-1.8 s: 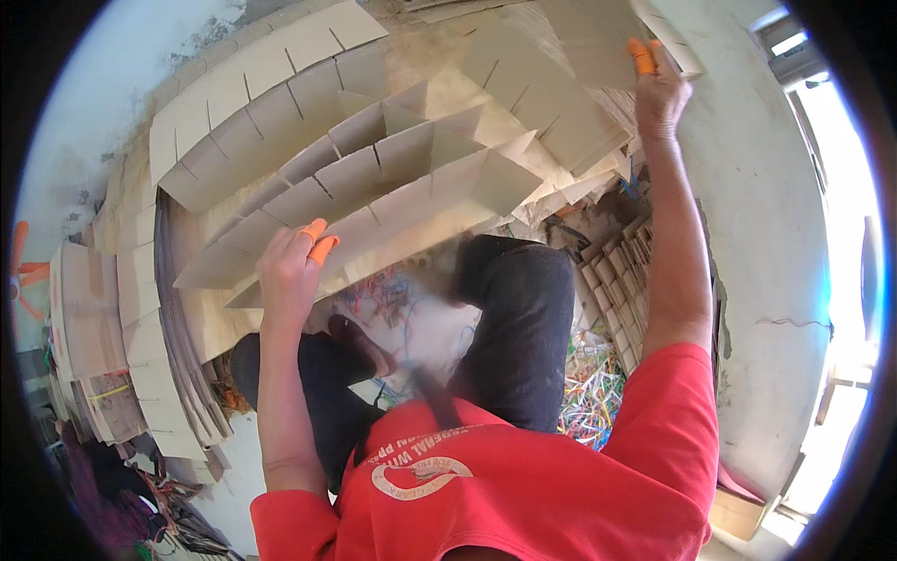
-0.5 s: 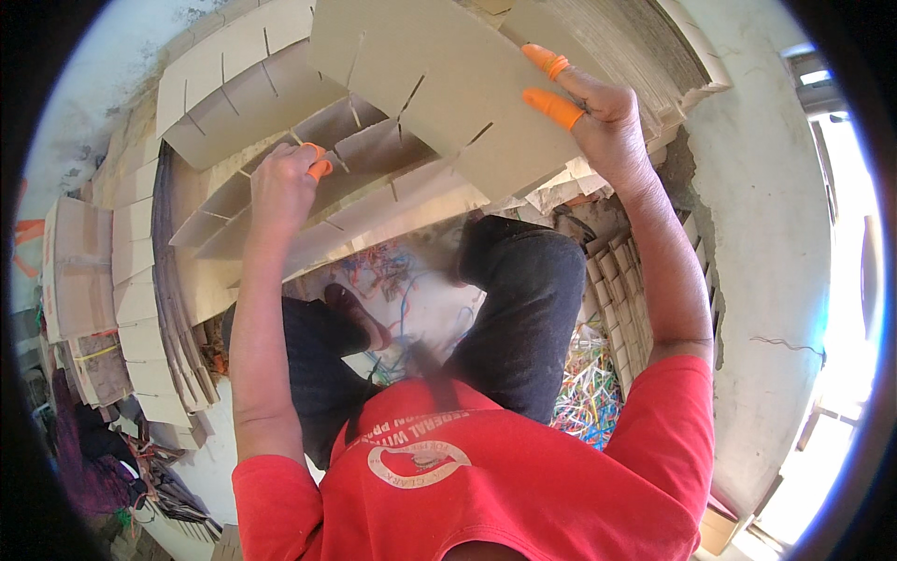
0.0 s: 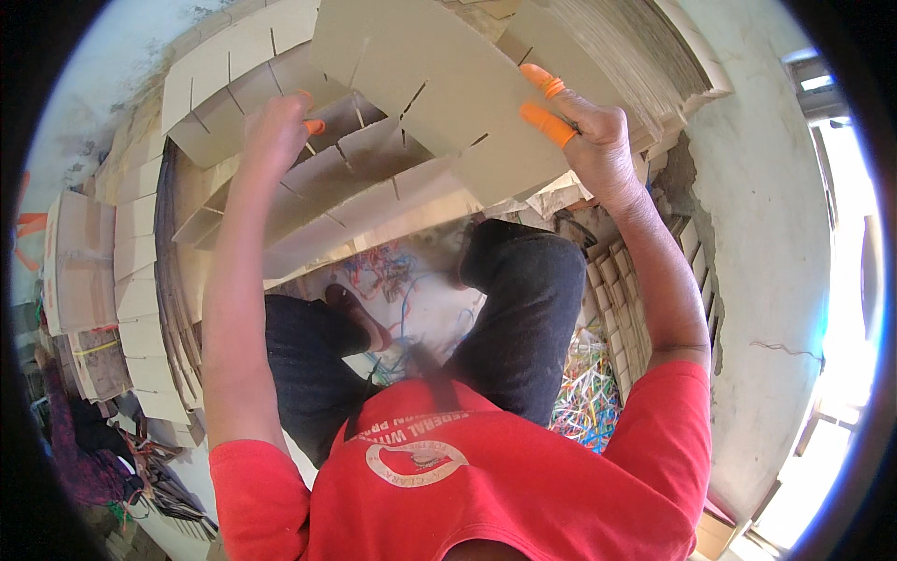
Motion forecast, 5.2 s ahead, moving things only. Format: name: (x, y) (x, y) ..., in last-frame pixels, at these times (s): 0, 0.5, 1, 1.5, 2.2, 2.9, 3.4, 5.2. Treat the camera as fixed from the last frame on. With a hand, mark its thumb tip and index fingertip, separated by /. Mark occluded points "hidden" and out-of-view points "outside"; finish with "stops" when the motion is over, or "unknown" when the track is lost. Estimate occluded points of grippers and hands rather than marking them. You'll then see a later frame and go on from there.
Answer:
cardboard partition grid: (336, 182) (337, 182) (353, 168) (367, 148) (374, 142) (374, 133) (381, 138) (350, 167)
short slotted cardboard divider: (435, 98) (419, 121) (416, 126) (420, 158) (446, 192) (444, 192) (455, 183) (415, 135)
left hand: (311, 114)/(304, 106) (300, 117)/(297, 121) (352, 132)/(326, 100) (389, 180)/(388, 167) (449, 170)/(459, 155) (435, 162)/(446, 148) (430, 170)/(452, 159) (334, 237)/(317, 212)
right hand: (530, 117)/(529, 71) (494, 141)/(475, 105) (481, 144)/(459, 118) (476, 187)/(457, 158) (491, 194)/(477, 174) (484, 186)/(478, 167) (474, 168)/(469, 145) (585, 64)/(595, 23)

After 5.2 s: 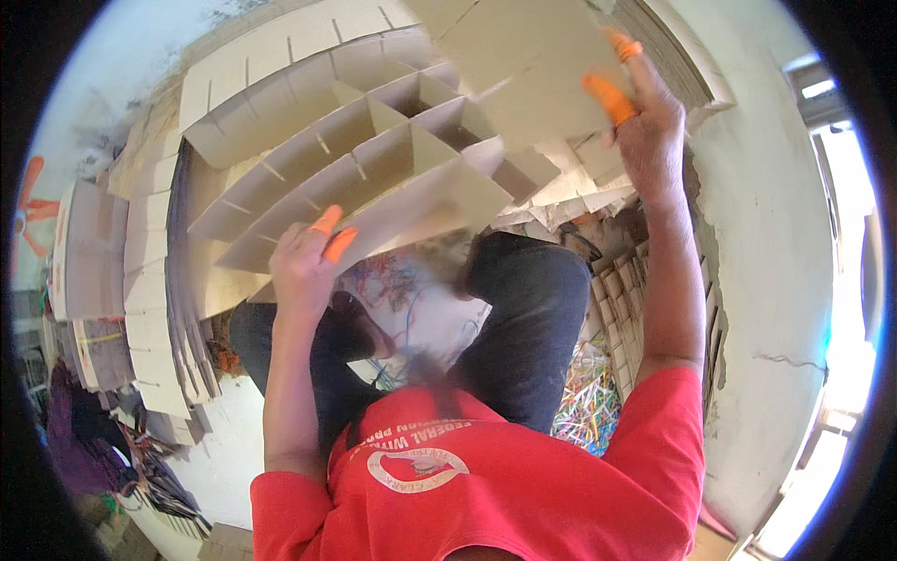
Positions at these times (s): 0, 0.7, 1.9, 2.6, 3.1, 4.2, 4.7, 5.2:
cardboard partition grid: (364, 171) (310, 194) (402, 158) (362, 180) (291, 209) (370, 163) (395, 160) (376, 170)
short slotted cardboard divider: (428, 143) hidden (457, 143) (433, 151) hidden (440, 132) (452, 141) (448, 131)
short slotted cardboard divider: (519, 63) (378, 126) (399, 178) (387, 175) hidden (393, 168) (397, 174) (398, 161)
short slotted cardboard divider: hidden hidden (571, 95) (516, 58) (317, 152) (342, 209) (331, 209) (348, 200)
short slotted cardboard divider: hidden hidden hidden hidden hidden (575, 95) (575, 95) (645, 13)
left hand: (346, 239)/(330, 213) (364, 220)/(358, 206) (356, 222)/(341, 199) (327, 245)/(311, 224) (333, 242)/(326, 231) (333, 244)/(320, 222) (314, 253)/(295, 230) (289, 262)/(261, 244)
right hand: (589, 77)/(599, 36) (483, 151)/(467, 91) (588, 106)/(599, 77) (573, 58)/(588, 12) (392, 161)/(361, 104) (498, 122)/(488, 98) (628, 111)/(637, 105) (663, 36)/(673, 29)

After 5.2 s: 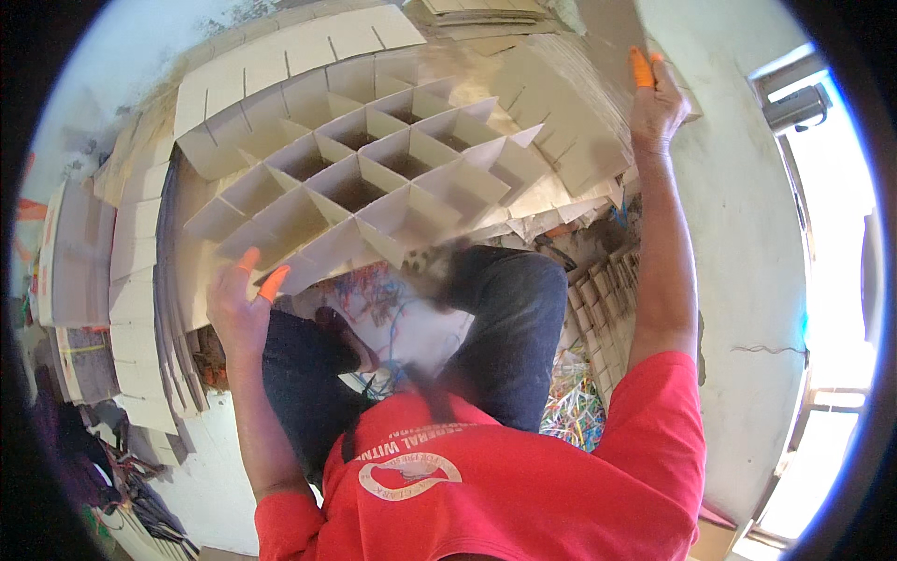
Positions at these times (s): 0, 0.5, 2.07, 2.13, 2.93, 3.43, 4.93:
cardboard partition grid: (364, 185) (220, 276) (222, 244) (236, 232) (154, 214) (134, 294) (164, 191)
short slotted cardboard divider: (432, 149) hidden (371, 181) (378, 178) hidden hidden hidden
short slotted cardboard divider: (385, 177) hidden (334, 198) (340, 194) hidden hidden hidden
short slotted cardboard divider: (336, 215) hidden (297, 226) (303, 221) hidden hidden hidden
short slotted cardboard divider: (612, 39) (266, 182) (247, 212) (252, 207) hidden hidden hidden
short slotted cardboard divider: hidden hidden (532, 118) (532, 118) (532, 118) (532, 118) (524, 48)
left hand: (280, 274)/(253, 255) (284, 278)/(278, 268) (292, 261)/(273, 230) (295, 255)/(273, 213) (180, 297)/(169, 272) (162, 304)/(148, 286) (339, 73)/(334, 64)
right hand: (629, 57)/(637, 50) (323, 181)/(285, 112) (332, 125)/(345, 102) (354, 118)/(370, 89) (358, 177)/(324, 160) (570, 139)/(571, 123) (504, 100)/(508, 102)

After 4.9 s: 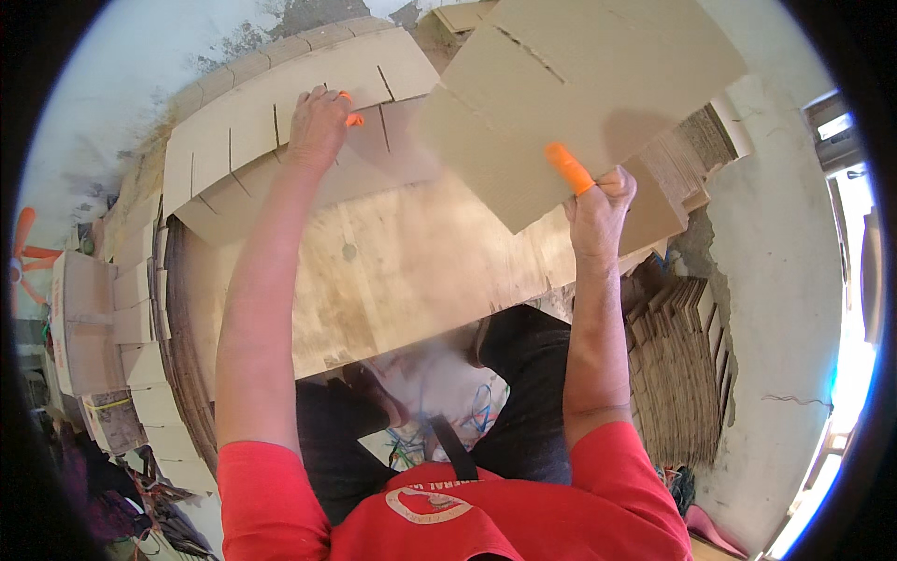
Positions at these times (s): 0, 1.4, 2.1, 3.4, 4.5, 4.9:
short slotted cardboard divider: (575, 91) (517, 115) (488, 110) (458, 110) stops
long slotted cardboard strip: (294, 119) (284, 178) (383, 272) (413, 296) (438, 301) (440, 303)
long slotted cardboard strip: hidden (265, 101) (283, 119) (297, 201) (383, 255) (392, 271)
long slotted cardboard strip: hidden hidden hidden (269, 113) (279, 118) (295, 167)
left hand: (348, 116)/(341, 105) (360, 166)/(372, 137) (369, 129)/(349, 103) (385, 195)/(395, 164) (349, 117)/(352, 99) (389, 156)/(394, 144)
right hand: (551, 162)/(555, 164) (489, 178)/(494, 173) (470, 191)/(478, 187) (469, 190)/(482, 174) (475, 189)/(497, 190) (480, 191)/(493, 174)

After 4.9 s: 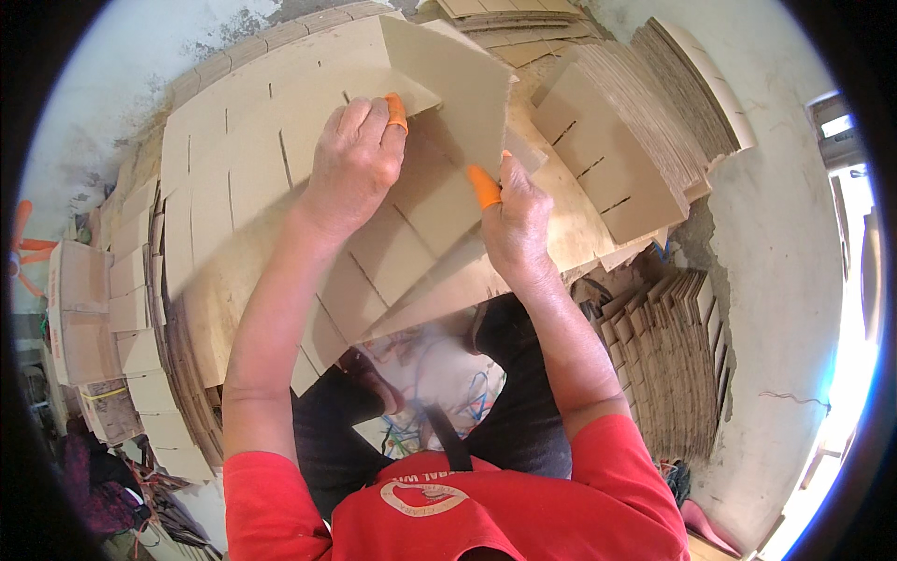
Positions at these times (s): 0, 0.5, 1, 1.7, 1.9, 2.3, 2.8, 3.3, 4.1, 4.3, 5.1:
short slotted cardboard divider: (455, 98) (445, 106) (450, 188) (503, 214) (503, 214) (515, 220) hidden hidden hidden hidden (450, 171)
long slotted cardboard strip: (435, 288) (412, 317) (389, 283) (411, 293) (409, 285) (428, 298) (420, 296) (411, 304) (391, 298) (393, 303) (406, 320)
long slotted cardboard strip: (385, 252) (374, 274) (366, 260) (395, 243) (390, 242) (386, 251) (360, 264) (349, 267) (344, 253) (346, 258) (380, 263)
long slotted cardboard strip: (287, 147) (288, 196) (343, 252) (363, 217) (354, 219) (355, 222) (331, 235) (316, 246) (297, 235) (299, 237) (323, 247)
short slotted cardboard divider: (605, 157) (605, 157) (605, 157) (605, 157) (608, 157) (662, 142) (510, 210) (469, 210) (463, 207) (443, 219) (440, 234)
left hand: (384, 138)/(389, 125) (383, 169)/(385, 163) (396, 212)/(375, 183) (343, 305)/(324, 273) (338, 288)/(330, 265) (347, 311)/(346, 305) (353, 308)/(347, 300) (363, 312)/(353, 295) (324, 198)/(303, 201) (327, 197)/(302, 201) (399, 274)/(365, 214)
right hand: (476, 173)/(490, 157) (483, 196)/(495, 181) (455, 165)/(449, 158) (656, 164)/(660, 151) (664, 158)/(656, 150) (701, 124)/(702, 119) (603, 180)/(599, 148) (562, 194)/(547, 139) (558, 196)/(548, 147) (524, 215)/(508, 187) (490, 230)/(471, 221)

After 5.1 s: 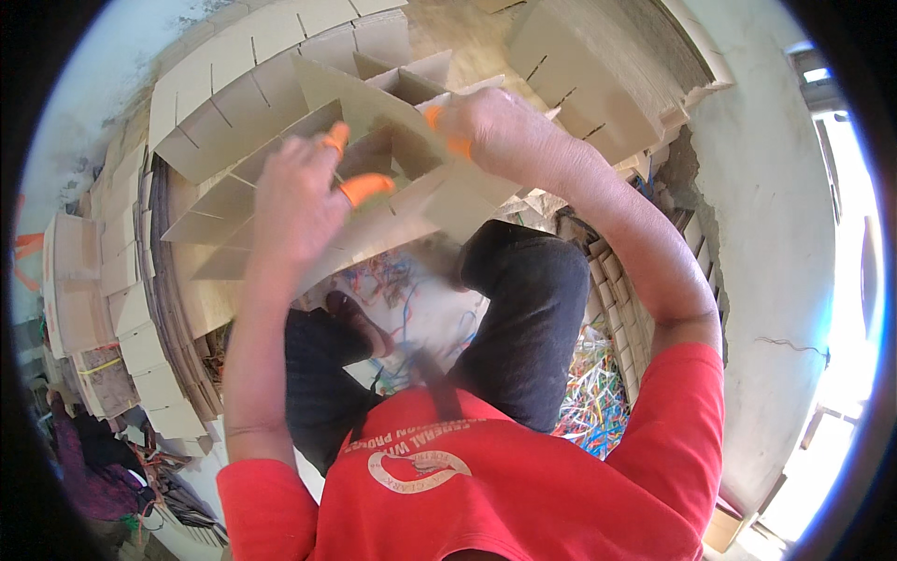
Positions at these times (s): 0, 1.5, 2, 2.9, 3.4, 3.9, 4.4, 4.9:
short slotted cardboard divider: (413, 84) (471, 130) (463, 120) hidden hidden (403, 86) (460, 115) (476, 117)
long slotted cardboard strip: (378, 227) (397, 213) (380, 220) (371, 242) (371, 244) (366, 241) (371, 237) (401, 217)
long slotted cardboard strip: (350, 168) (343, 169) (329, 190) (298, 223) (289, 225) (285, 219) (305, 201) (359, 159)
long slotted cardboard strip: (294, 147) (312, 130) (287, 159) (255, 192) (246, 206) (240, 203) (268, 167) (312, 131)
short slotted cardboard divider: (406, 140) (394, 159) (404, 156) hidden hidden (338, 100) (390, 133) (420, 150)
short slotted cardboard divider: (577, 84) (577, 84) (586, 64) (425, 128) (344, 163) (334, 176) (326, 170) (365, 194)
left hand: (370, 182)/(336, 129) (374, 225)/(367, 184) (356, 257)/(324, 200) (357, 247)/(342, 227) (359, 236)/(358, 220) (338, 241)/(346, 217) (341, 235)/(337, 219) (337, 258)/(313, 228)
right hand: (455, 136)/(437, 130) (630, 87)/(634, 79) (638, 67)/(642, 56) (518, 75)/outside (400, 128)/(372, 88) (380, 163)/(350, 116) (405, 201)/(372, 163) (618, 89)/(623, 71)

